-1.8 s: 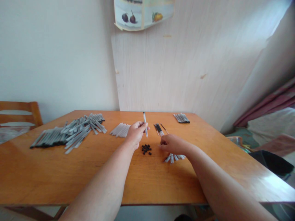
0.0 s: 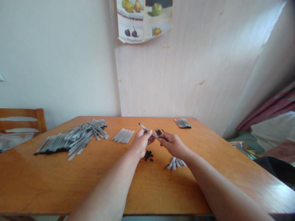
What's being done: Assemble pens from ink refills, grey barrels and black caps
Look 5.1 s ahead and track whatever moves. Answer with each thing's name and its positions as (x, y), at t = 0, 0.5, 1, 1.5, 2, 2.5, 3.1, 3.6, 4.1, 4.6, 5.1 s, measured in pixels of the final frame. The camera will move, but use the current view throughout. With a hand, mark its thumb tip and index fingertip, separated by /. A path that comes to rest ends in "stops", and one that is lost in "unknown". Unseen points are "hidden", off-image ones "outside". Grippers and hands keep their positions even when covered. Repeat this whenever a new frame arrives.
grey pen with black end cap: (149, 131) (149, 131) (149, 131) (149, 131) (150, 131) (149, 129) (150, 129) (156, 134) (157, 136) (158, 138) (165, 126)
grey pen tip piece: (159, 139) (159, 138) (160, 139) (159, 139) (159, 139) (157, 138) (163, 137) (165, 133) (165, 137) (165, 140) hidden
left hand: (153, 131)/(151, 132) (152, 130)/(150, 132) (153, 131)/(151, 133) (153, 130)/(151, 133) (155, 132)/(153, 133) (156, 132)/(154, 133) (155, 132)/(153, 131) (153, 136)/(155, 135) (151, 136)/(154, 135) (152, 137)/(154, 136) (143, 131)/(142, 127)
right hand: (160, 141)/(160, 144) (160, 140)/(160, 143) (160, 140)/(160, 143) (160, 140)/(160, 142) (160, 140)/(160, 143) (159, 140)/(160, 143) (165, 136)/(164, 138) (167, 131)/(167, 136) (166, 137)/(166, 141) (165, 140)/(167, 143) (173, 132)/(174, 135)

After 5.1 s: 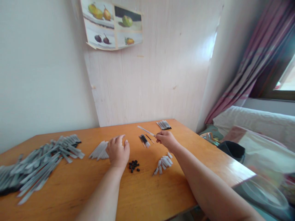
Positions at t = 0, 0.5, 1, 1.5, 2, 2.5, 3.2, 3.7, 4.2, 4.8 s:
grey pen with black end cap: (147, 131) (163, 120) (166, 124) (166, 124) (166, 123) (166, 123) (166, 124) (166, 124) (166, 124) hidden
left hand: (126, 141)/(125, 136) (125, 143)/(126, 142) stops
right hand: (156, 137)/(157, 139) (168, 125)/(168, 129) (168, 128)/(168, 129) (167, 127)/(167, 129) (166, 128)/(167, 129) (165, 128)/(166, 129) (169, 127)/(169, 130) (167, 128)/(166, 131) (169, 127)/(168, 130) (169, 129)/(169, 131)

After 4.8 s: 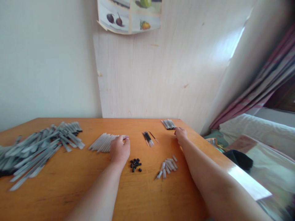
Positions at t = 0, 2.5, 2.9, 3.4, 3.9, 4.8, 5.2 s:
grey pen barrel: hidden (124, 138) (130, 135) (132, 136) (126, 132) (129, 137) (130, 138)
left hand: (127, 139)/(128, 138) (121, 142)/(121, 140) (127, 142)/(126, 135) (130, 142)/(131, 139) (129, 137)/(129, 135) (129, 139)/(132, 136) (130, 140)/(132, 137)
right hand: (175, 129)/(174, 131) (166, 135)/(164, 135) (159, 142)/(160, 142) (161, 143)/(161, 145) (160, 137)/(159, 138) (166, 134)/(166, 132) (163, 136)/(163, 134)

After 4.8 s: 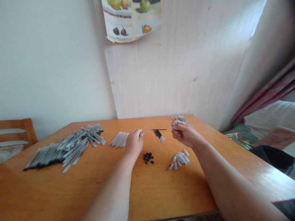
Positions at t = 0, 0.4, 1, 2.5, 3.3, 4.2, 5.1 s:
grey pen barrel: (141, 133) (142, 134) (143, 135) (153, 142) (146, 138) (153, 142) (154, 143)
thin black ink refill: (160, 130) (158, 133) (156, 134) hidden hidden hidden hidden
small black end cap: (153, 162) (153, 162) (153, 162) (153, 162) hidden (163, 127) (161, 130)
left hand: (141, 135)/(144, 133) (142, 135)/(144, 133) (143, 136)/(145, 135) (158, 137)/(160, 138) (150, 132)/(151, 132) (159, 137)/(162, 138) (161, 139)/(163, 139)
right hand: (174, 129)/(175, 127) (171, 131)/(172, 128) (170, 131)/(171, 128) (166, 130)/(164, 131) (155, 165)/(155, 164) (166, 129)/(165, 129) (164, 131)/(164, 134)

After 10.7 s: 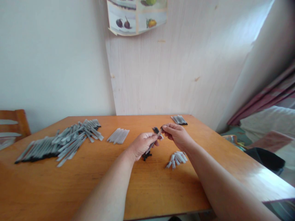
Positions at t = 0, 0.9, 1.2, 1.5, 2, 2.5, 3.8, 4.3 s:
grey pen barrel: (153, 141) (154, 140) (152, 136) (151, 136) (150, 135) (146, 131) stops
small black end cap: (162, 130) (160, 128) (156, 123) (154, 123) (152, 122) (142, 119) (134, 123) (133, 123)
grey pen tip piece: (169, 165) (169, 165) (169, 165) (169, 165) (167, 161) (158, 145) (155, 137) (154, 137)
left hand: (159, 135)/(162, 139) (160, 137)/(159, 139) (156, 133)/(155, 136) (155, 132)/(155, 135) (153, 131)/(153, 133) (149, 127)/(147, 129) (146, 127)/(145, 130) (146, 127)/(144, 130)
right hand: (164, 127)/(164, 132) (164, 127)/(164, 132) (168, 157)/(166, 152) (170, 167)/(167, 158) (170, 166)/(168, 161) (159, 147)/(160, 147) (156, 139)/(156, 139) (155, 138)/(155, 139)

